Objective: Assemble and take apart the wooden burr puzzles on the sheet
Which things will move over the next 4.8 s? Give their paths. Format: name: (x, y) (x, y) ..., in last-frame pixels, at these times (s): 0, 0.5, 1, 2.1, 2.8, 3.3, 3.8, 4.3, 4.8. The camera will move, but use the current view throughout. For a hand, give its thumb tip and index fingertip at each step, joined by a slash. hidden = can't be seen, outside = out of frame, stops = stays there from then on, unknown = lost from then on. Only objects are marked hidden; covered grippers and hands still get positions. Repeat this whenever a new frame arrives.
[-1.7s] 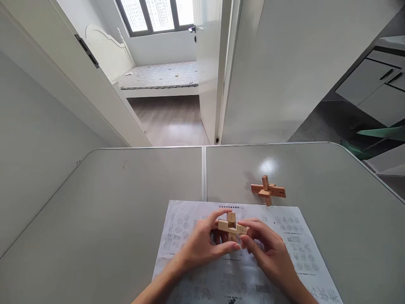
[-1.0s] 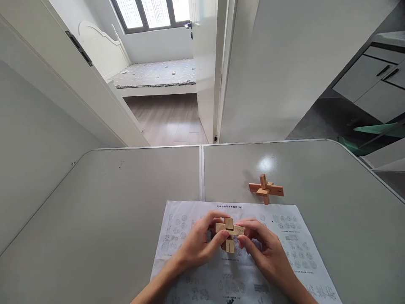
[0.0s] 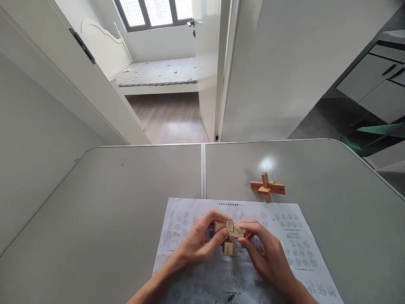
light wooden burr puzzle: (230, 235) (219, 216) (215, 216) (212, 215) (212, 215) (227, 230) (231, 236) (232, 238) (233, 239)
left hand: (229, 231)/(230, 224) (216, 208)/(223, 207) (211, 204)/(217, 207) (210, 205)/(215, 207) (210, 204)/(215, 207) (226, 225)/(230, 222) (230, 234)/(236, 228) (231, 236)/(238, 231) (233, 239)/(239, 240)
right hand: (241, 236)/(237, 231) (234, 235)/(233, 223) (230, 243)/(226, 225) (236, 236)/(231, 230) (235, 235)/(231, 230) (237, 238)/(232, 236) (239, 238)/(244, 249) stops

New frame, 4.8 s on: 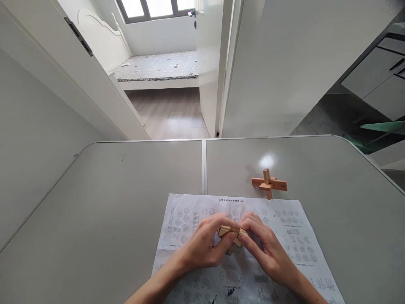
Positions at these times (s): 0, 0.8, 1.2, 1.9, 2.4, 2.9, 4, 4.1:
light wooden burr puzzle: (233, 235) (237, 237) (218, 209) (216, 205) (217, 205) (219, 207) (238, 233) (239, 233)
notched light wooden puzzle piece: hidden hidden (234, 237) (241, 221) (240, 212) (238, 221) (250, 239) (251, 239)
left hand: (233, 234)/(239, 236) (247, 271)/(240, 222) (229, 227)/(220, 199) (226, 222)/(217, 196) (228, 221)/(218, 197) (232, 226)/(221, 198) (243, 252)/(243, 221) (243, 252)/(244, 221)
right hand: (241, 233)/(243, 245) (247, 226)/(245, 241) (231, 239)/(232, 233) (246, 221)/(237, 217) (250, 216)/(239, 206) (246, 225)/(233, 209) (252, 249)/(237, 230) (252, 249)/(236, 229)

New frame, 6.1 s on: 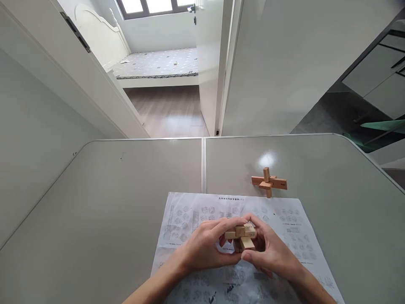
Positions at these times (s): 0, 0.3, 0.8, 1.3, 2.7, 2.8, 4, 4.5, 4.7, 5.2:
light wooden burr puzzle: (240, 234) (240, 234) (238, 236) (233, 233) (233, 236) (233, 235) (234, 236) (233, 232) (230, 224) (229, 222)
notched light wooden puzzle piece: (246, 241) (246, 240) (246, 241) (240, 232) hidden hidden hidden hidden hidden hidden
left hand: (241, 254)/(248, 219) (246, 257)/(249, 219) (248, 263)/(247, 223) (250, 263)/(238, 215) (251, 264)/(236, 224) (251, 263)/(235, 224) (251, 260)/(236, 224) (249, 262)/(239, 216) (245, 253)/(234, 210) (241, 254)/(235, 208)
right hand: (238, 255)/(238, 233) (242, 253)/(239, 234) (248, 244)/(229, 233) (243, 229)/(226, 229) (239, 232)/(248, 249) (239, 232)/(247, 250) (241, 232)/(243, 248) (243, 232)/(252, 248) (250, 227)/(244, 237) (245, 223)/(243, 220)

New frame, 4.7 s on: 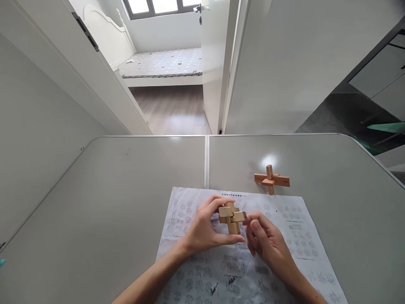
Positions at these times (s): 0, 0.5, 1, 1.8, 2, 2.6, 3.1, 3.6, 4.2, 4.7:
light wooden burr puzzle: (232, 217) (231, 215) (234, 221) (237, 229) (240, 235) (254, 200) (257, 197) stops
left hand: (247, 245)/(236, 204) (242, 245)/(237, 202) (244, 261)/(242, 210) (253, 264)/(246, 215) (255, 264)/(246, 215) (233, 215)/(233, 202) (232, 213)/(235, 212) (232, 213)/(236, 213) stops
right hand: (252, 220)/(245, 231) (247, 216)/(245, 215) (240, 224)/(236, 222) (245, 225)/(252, 247) (247, 223)/(255, 248) (255, 207)/(251, 226) (259, 203)/(256, 216) (254, 206)/(251, 218) (244, 215)/(243, 229) (244, 215)/(243, 229)

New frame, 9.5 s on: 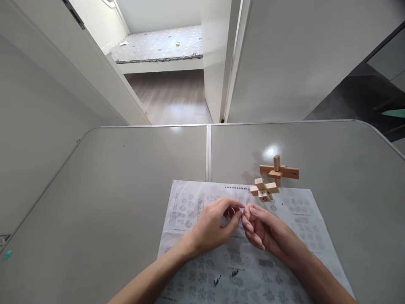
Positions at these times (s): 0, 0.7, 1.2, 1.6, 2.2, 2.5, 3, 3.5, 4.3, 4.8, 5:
light wooden burr puzzle: (264, 190) (264, 190) (264, 190) (264, 190) (263, 191) (258, 196) (245, 220) (239, 228) (237, 214) stops
left hand: (238, 214)/(244, 211) (239, 213)/(244, 211) (239, 215)/(246, 212) (240, 214)/(245, 212) (240, 213)/(244, 212) (238, 211)/(243, 210) (247, 253)/(246, 203) (250, 259)/(252, 216) (248, 235)/(244, 200) stops
right hand: (249, 208)/(251, 223) (249, 207)/(251, 222) (255, 204)/(253, 219) (265, 194)/(259, 211) (262, 193)/(255, 206) (255, 199)/(250, 220) (236, 231)/(241, 251) (231, 241)/(220, 243) (243, 222)/(236, 238) (244, 219)/(242, 237) (244, 219)/(241, 237)

